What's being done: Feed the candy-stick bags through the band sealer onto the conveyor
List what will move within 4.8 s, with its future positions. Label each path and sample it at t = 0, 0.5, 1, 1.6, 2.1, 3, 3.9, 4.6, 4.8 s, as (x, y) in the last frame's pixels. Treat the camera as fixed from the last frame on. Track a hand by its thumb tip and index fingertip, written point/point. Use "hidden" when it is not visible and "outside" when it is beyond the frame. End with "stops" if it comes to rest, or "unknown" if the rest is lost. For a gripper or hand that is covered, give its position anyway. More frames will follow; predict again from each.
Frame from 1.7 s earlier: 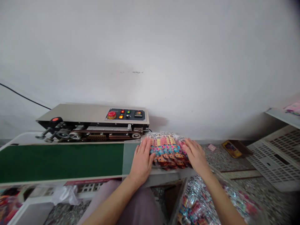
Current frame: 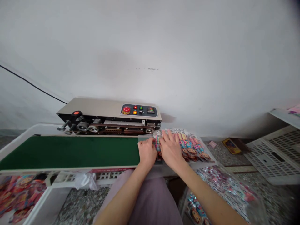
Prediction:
candy-stick bag: hidden (156, 143) (151, 140) (114, 145) (114, 145) hidden hidden hidden hidden
candy-stick bag: hidden hidden hidden (158, 145) (153, 144) (85, 147) hidden hidden hidden
left hand: (151, 144)/(155, 143) (150, 143)/(152, 142) (158, 153)/(158, 141) (155, 152)/(159, 142) (159, 154)/(159, 142) (157, 152)/(158, 142) (160, 152)/(162, 140) (157, 153)/(159, 141) (154, 153)/(158, 141)
right hand: (162, 143)/(159, 140) (161, 145)/(159, 138) (161, 145)/(162, 137) (162, 141)/(160, 135) (164, 138)/(161, 132) (163, 142)/(163, 139) (166, 135)/(163, 132) (165, 143)/(162, 137) (165, 143)/(162, 137)

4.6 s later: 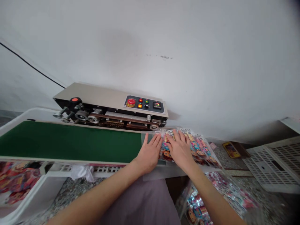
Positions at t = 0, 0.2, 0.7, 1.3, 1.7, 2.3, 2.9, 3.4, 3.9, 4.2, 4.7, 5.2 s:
candy-stick bag: (158, 139) (156, 140) (122, 141) (122, 141) (122, 141) hidden hidden hidden hidden hidden hidden hidden
candy-stick bag: hidden hidden hidden hidden (169, 144) (170, 149) (164, 142) (143, 137) (96, 140) (96, 140) hidden hidden
candy-stick bag: hidden hidden hidden hidden hidden hidden hidden hidden (166, 147) (161, 146) (160, 144) (151, 138)
left hand: (159, 152)/(163, 139) (157, 151)/(161, 139) (155, 149)/(163, 141) (166, 142)/(166, 142) (165, 137)/(166, 139) (166, 137)/(165, 140) (167, 154)/(168, 140) (151, 146)/(150, 136) (169, 156)/(170, 142) (162, 152)/(163, 140) (165, 156)/(166, 142) (158, 153)/(159, 140)
right hand: (169, 142)/(167, 135) (169, 142)/(166, 135) (170, 141)/(168, 134) (174, 144)/(176, 136) (175, 144)/(177, 138) (177, 128)/(178, 132) (168, 127)/(165, 129) (176, 146)/(173, 138) (173, 144)/(170, 137) (172, 144)/(170, 137) (166, 135)/(160, 133) (172, 144)/(166, 138)

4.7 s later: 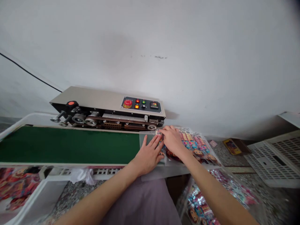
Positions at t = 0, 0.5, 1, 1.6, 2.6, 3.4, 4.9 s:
stack of candy-stick bags: (192, 148) (191, 146) (192, 146) (192, 147) (186, 146) (190, 147) (191, 147)
candy-stick bag: (159, 144) (150, 138) (109, 142) (109, 142) hidden hidden hidden
candy-stick bag: hidden (159, 146) (158, 144) (109, 142) hidden hidden hidden
candy-stick bag: hidden hidden hidden hidden (159, 144) (135, 142) hidden
candy-stick bag: hidden hidden hidden hidden hidden (163, 146) (153, 141)
left hand: (165, 156)/(165, 141) (157, 153)/(158, 140) (160, 152)/(162, 141) (171, 140)/(170, 143) (155, 138)/(155, 130) (161, 150)/(161, 139) (161, 151)/(160, 140)
right hand: (164, 134)/(159, 133) (171, 143)/(165, 138) (171, 143)/(167, 138) (177, 144)/(176, 136) (175, 143)/(175, 136) (168, 144)/(166, 136) (172, 148)/(175, 137)

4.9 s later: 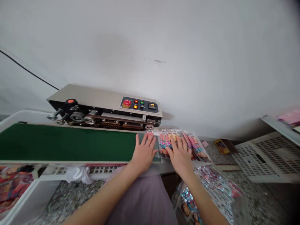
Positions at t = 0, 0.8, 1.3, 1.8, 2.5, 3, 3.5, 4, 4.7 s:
candy-stick bag: (150, 140) (81, 140) (81, 140) hidden hidden hidden hidden hidden hidden
candy-stick bag: hidden (160, 143) (156, 141) (137, 138) (69, 139) (69, 139) hidden hidden hidden
candy-stick bag: hidden hidden hidden (158, 147) (153, 142) (132, 141) (84, 140) (84, 140) hidden
candy-stick bag: hidden hidden hidden hidden hidden (159, 147) (154, 145) (117, 141) (117, 141)
candy-stick bag: hidden hidden hidden hidden hidden hidden hidden (158, 145) (150, 140)
left hand: (157, 150)/(157, 139) (159, 150)/(158, 139) (159, 148)/(162, 138) (151, 145)/(153, 137) (158, 153)/(159, 140) (151, 145)/(153, 137) (156, 150)/(157, 139) (161, 152)/(164, 140) (155, 149)/(155, 139)
right hand: (168, 146)/(171, 136) (161, 146)/(162, 137) (167, 147)/(165, 138) (161, 146)/(160, 137) (164, 147)/(162, 138) (161, 145)/(160, 137) (162, 147)/(161, 138) (164, 143)/(164, 134) (159, 146)/(161, 137)

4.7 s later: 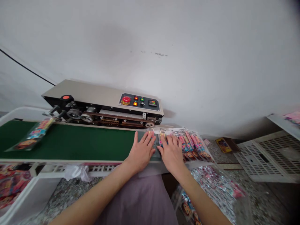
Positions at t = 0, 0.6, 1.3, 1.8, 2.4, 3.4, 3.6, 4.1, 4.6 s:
stack of candy-stick bags: (190, 145) (190, 145) (188, 146) (183, 145) (183, 145) (186, 145) (186, 144) (189, 145) (189, 146)
candy-stick bag: (150, 139) (98, 139) (98, 139) hidden hidden hidden hidden hidden hidden
candy-stick bag: (162, 140) (152, 141) (93, 140) (93, 140) hidden hidden hidden hidden hidden
candy-stick bag: hidden hidden hidden (161, 142) (156, 140) (153, 143) (149, 141) (106, 139) (106, 139)
left hand: (155, 148)/(156, 137) (152, 150)/(154, 139) (167, 143)/(167, 139) (152, 144)/(153, 140) (156, 149)/(160, 138) (156, 149)/(158, 139) (149, 147)/(154, 138) (169, 154)/(169, 143) (166, 154)/(166, 141)
right hand: (159, 145)/(162, 135) (152, 144)/(152, 134) (182, 145)/(187, 136) (179, 143)/(185, 136) (163, 141)/(162, 135) (169, 141)/(165, 134) (166, 145)/(165, 136) (167, 131)/(161, 130) (176, 138)/(171, 132)

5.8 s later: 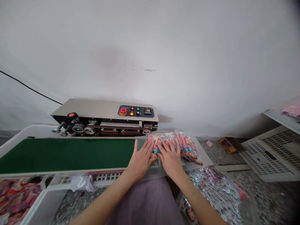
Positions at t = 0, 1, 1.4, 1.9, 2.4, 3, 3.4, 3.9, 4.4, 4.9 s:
stack of candy-stick bags: (180, 148) (182, 149) (182, 149) (181, 149) (181, 149) (181, 148) (183, 149) (187, 147) (175, 152) (179, 152)
candy-stick bag: (151, 147) (79, 150) (79, 150) hidden hidden hidden hidden hidden hidden hidden
candy-stick bag: hidden (155, 148) (156, 148) (153, 146) (123, 149) (123, 149) (123, 149) hidden hidden hidden
candy-stick bag: hidden hidden hidden hidden (156, 147) (142, 147) (105, 149) (105, 149) hidden hidden
candy-stick bag: hidden hidden hidden hidden hidden (155, 148) (155, 148) (123, 148) stops
candy-stick bag: hidden hidden hidden hidden hidden hidden hidden (158, 150) (143, 146) (100, 150)
left hand: (156, 158)/(157, 144) (156, 156)/(158, 144) (156, 156)/(158, 143) (158, 156)/(158, 144) (153, 153)/(153, 144) (146, 153)/(145, 144) (161, 157)/(162, 146) (157, 154)/(158, 144) (149, 153)/(150, 144) (164, 155)/(165, 146)
right hand: (161, 152)/(158, 143) (159, 139)/(154, 138) (161, 138)/(156, 136) (164, 153)/(164, 144) (159, 144)/(157, 138) (160, 148)/(156, 139) (168, 149)/(168, 141) (177, 146)/(179, 138) (162, 149)/(168, 139) (167, 149)/(170, 140)

